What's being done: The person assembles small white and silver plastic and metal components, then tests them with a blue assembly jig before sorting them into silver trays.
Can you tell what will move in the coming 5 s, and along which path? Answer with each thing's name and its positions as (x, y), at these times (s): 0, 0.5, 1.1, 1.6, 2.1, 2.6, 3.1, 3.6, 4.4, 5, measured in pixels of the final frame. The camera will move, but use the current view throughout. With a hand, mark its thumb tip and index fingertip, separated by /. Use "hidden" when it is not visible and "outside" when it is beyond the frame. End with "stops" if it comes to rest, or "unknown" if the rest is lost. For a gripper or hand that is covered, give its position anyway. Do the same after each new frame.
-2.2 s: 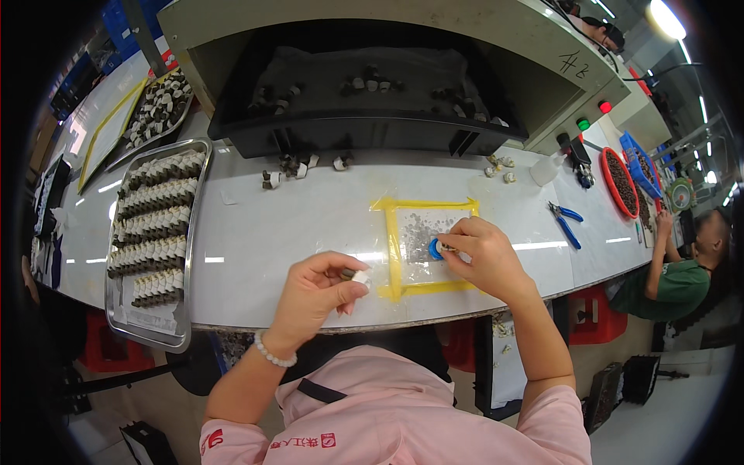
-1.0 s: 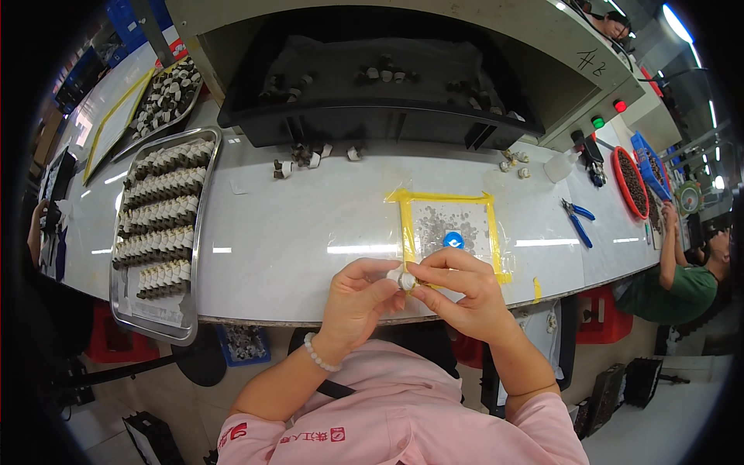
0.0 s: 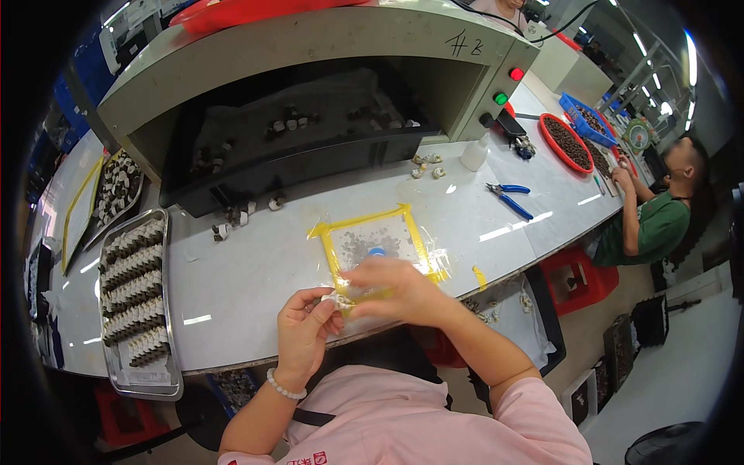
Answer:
white and dark figurine base: (329, 301) (124, 355) (128, 357) (131, 357) hidden hidden hidden hidden hidden hidden
white and gold figurine top: (342, 301) (125, 347) (129, 350) (129, 348) hidden hidden hidden hidden hidden hidden
translucent squeeze bottle: (474, 155) (493, 151) (489, 192) (478, 221) (429, 249) (422, 253) (424, 247) (477, 165) (473, 157) (473, 157)
white and dark figurine base: (220, 231) (220, 231) (220, 231) (220, 231) (220, 231) (220, 231) (220, 231) (220, 231) (253, 272) (308, 301)
white and gold figurine top: hidden hidden hidden hidden hidden hidden hidden hidden (422, 187) (417, 256)
left hand: (325, 303)/(325, 290) (130, 354)/(120, 347) (133, 358)/(126, 351) (137, 370)/(124, 350) (132, 368)/(120, 347) (130, 363)/(110, 351) (229, 336)/(216, 315) (243, 282)/(228, 248) (258, 282)/(259, 265) (315, 311)/(312, 282)
right hand: (359, 302)/(349, 274) (486, 156)/(498, 145) (496, 185)/(485, 178) (479, 221)/(472, 207) (425, 260)/(429, 240) (421, 267)/(426, 243) (423, 264)/(430, 239) (473, 164)/(483, 157) (428, 196)/(423, 184) (422, 268)/(417, 252)

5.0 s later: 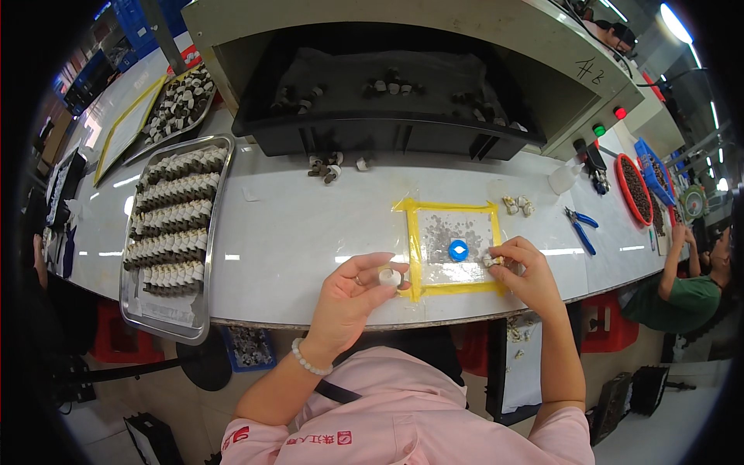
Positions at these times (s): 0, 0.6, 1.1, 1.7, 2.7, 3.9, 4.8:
white and dark figurine base: (387, 278) (394, 285) (399, 279) (414, 281) (424, 282) (416, 284) (141, 283)
white and gold figurine top: (493, 259) (492, 251) (474, 250) (466, 248) (467, 250) (430, 280) (147, 271)
left hand: (388, 290)/(392, 258) (396, 300)/(399, 275) (399, 285)/(400, 264) (400, 284)/(407, 270) (415, 290)/(420, 273) (407, 293)/(408, 275) (145, 284)/(141, 278)
right hand: (495, 273)/(494, 255) (492, 263)/(493, 244) (477, 257)/(473, 243) (469, 257)/(464, 243) (470, 261)/(465, 241) (492, 247)/(489, 231) (520, 252)/(517, 234)

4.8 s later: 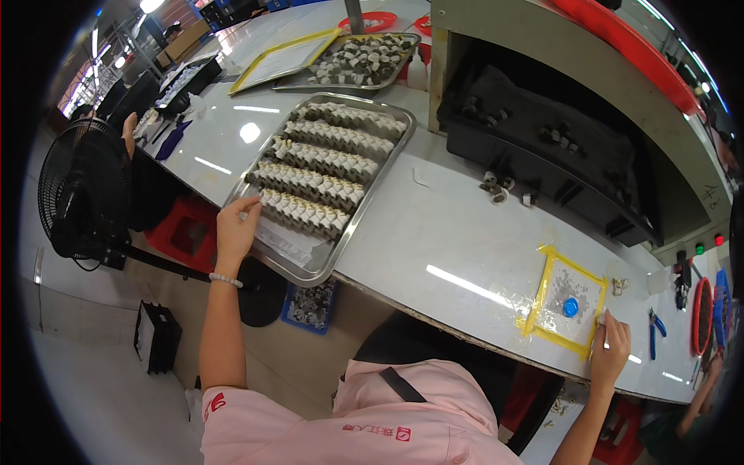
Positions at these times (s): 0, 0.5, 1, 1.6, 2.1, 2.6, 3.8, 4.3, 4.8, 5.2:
white and dark figurine base: (500, 195) (500, 195) (505, 241) (521, 301) (531, 315) (537, 320) (342, 219) (247, 203) hidden hidden
white and gold figurine top: (601, 321) (592, 324) (578, 312) (574, 307) (574, 309) (552, 322) (355, 208) (256, 196) hidden hidden
white and dark figurine base: hidden hidden (486, 182) (486, 182) (486, 182) (486, 182) (486, 182) (486, 182) (486, 182) (500, 223)
white and gold figurine top: hidden hidden hidden hidden hidden hidden (617, 282) (610, 315) (588, 325) (583, 327)
left hand: (258, 207)/(255, 199) (468, 230)/(476, 200) (498, 247)/(504, 239) (508, 290)/(525, 301) (519, 307)/(531, 303) (524, 320)/(535, 308) (336, 232)/(331, 210) (250, 205)/(245, 198) (361, 205)/(353, 182) (480, 197)/(482, 177)
right hand: (605, 330)/(609, 314) (588, 332)/(598, 318) (577, 320)/(582, 306) (573, 317)/(575, 303) (571, 320)/(577, 302) (550, 338)/(555, 314) (618, 289)/(619, 277) (611, 318)/(612, 312) (587, 338)/(594, 325) (582, 332)/(591, 322)

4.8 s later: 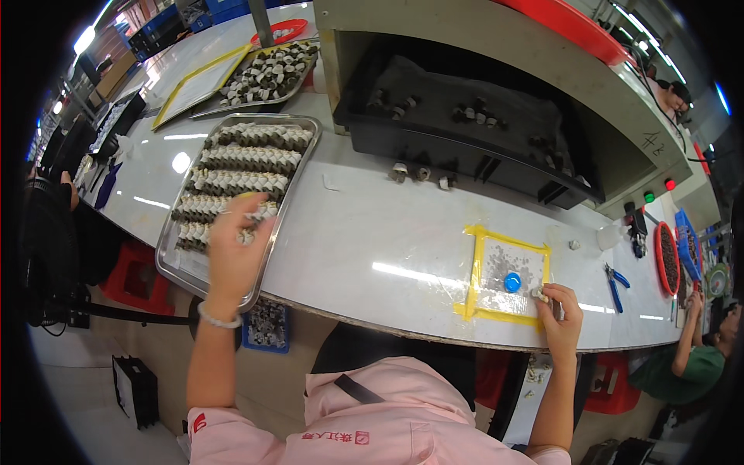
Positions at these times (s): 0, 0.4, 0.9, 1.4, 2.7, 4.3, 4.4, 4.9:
white and dark figurine base: (399, 172) (417, 211) (445, 277) (445, 286) (474, 300) (162, 243) (164, 243) hidden
white and gold figurine top: (539, 294) (534, 297) (539, 296) (541, 294) (515, 288) (169, 230) (172, 232) hidden
white and gold figurine top: (573, 244) (573, 244) (573, 244) (573, 244) (573, 244) (567, 260) (565, 260) (558, 287)
left hand: (274, 221)/(263, 199) (398, 188)/(397, 167) (438, 290)/(442, 263) (431, 292)/(439, 274) (460, 304)/(469, 289) (161, 247)/(154, 243) (165, 247)/(158, 243) (169, 239)/(166, 238)
right hand: (542, 306)/(546, 293) (534, 302)/(542, 290) (542, 306)/(546, 293) (541, 301)/(543, 289) (516, 300)/(517, 281) (570, 264)/(570, 251) (568, 266)/(568, 252) (560, 296)/(560, 281)

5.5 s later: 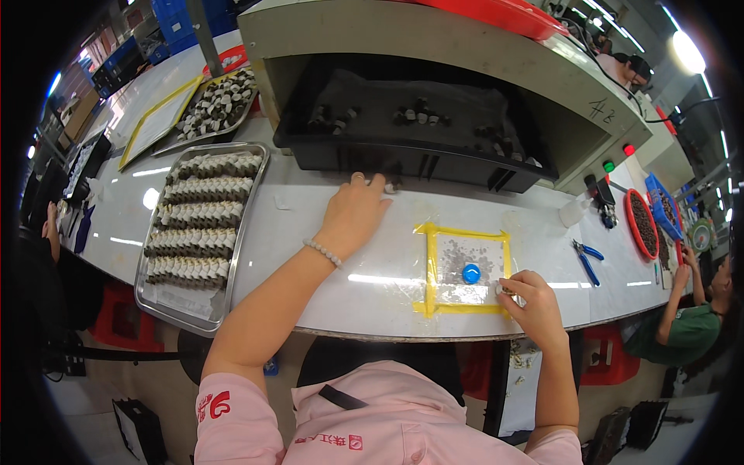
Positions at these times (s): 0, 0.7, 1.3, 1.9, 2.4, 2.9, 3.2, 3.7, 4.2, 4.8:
white and dark figurine base: (387, 226) (412, 285) (424, 290) (428, 296) (435, 301) (417, 289) (305, 271) (114, 292) (149, 269) hidden
white and gold figurine top: (501, 288) (477, 269) (479, 267) (441, 288) (469, 301) (453, 295) (331, 267) (117, 284) (151, 260) hidden
left hand: (386, 203)/(378, 183) (397, 286)/(408, 274) (409, 292)/(417, 280) (417, 299)/(425, 286) (419, 300)/(424, 289) (405, 292)/(408, 278) (299, 278)/(300, 260) (136, 269)/(130, 262) (148, 272)/(144, 266) (182, 243)/(180, 227)
right hand: (506, 297)/(507, 285) (480, 279)/(477, 269) (478, 281)/(476, 266) (446, 304)/(441, 287) (460, 312)/(457, 292) (528, 381)/(528, 384) (502, 337)/(512, 333) (487, 319)/(487, 314) (501, 312)/(498, 309) (525, 318)/(522, 316)

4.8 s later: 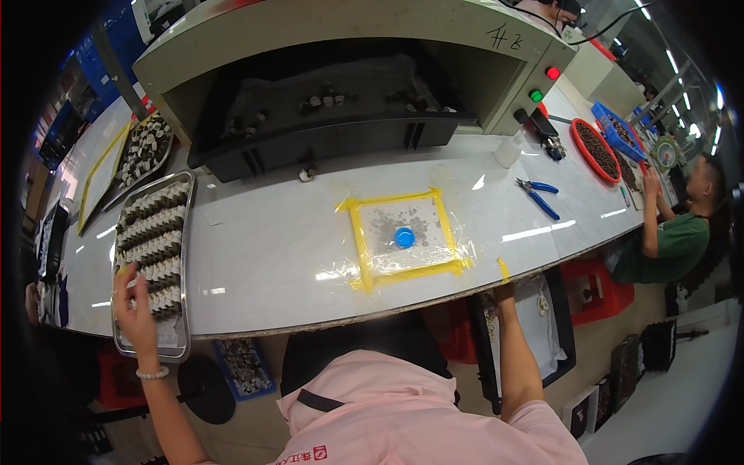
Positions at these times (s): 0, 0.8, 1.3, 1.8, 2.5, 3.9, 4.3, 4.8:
white and dark figurine base: (307, 174) (327, 226) (343, 264) (351, 269) (351, 270) (359, 266) (365, 269) (369, 270)
handful of white and gold figurine tops: hidden (561, 259) (478, 193) stops
white and gold figurine top: hidden hidden hidden (496, 227) (458, 244) (415, 235) (416, 231) (380, 264)
left hand: (140, 279)/(135, 266) (317, 188)/(315, 176) (335, 265)/(338, 249) (346, 280)/(345, 255) (343, 280)/(350, 255) (348, 273)/(352, 257) (353, 276)/(358, 258) (359, 278)/(364, 260)
right hand: (497, 273)/(495, 272) (557, 249)/(557, 239) (475, 204)/(480, 178) (493, 233)/(494, 220) (461, 249)/(459, 238) (420, 243)/(413, 229) (419, 242)/(412, 224) (387, 277)/(376, 254)

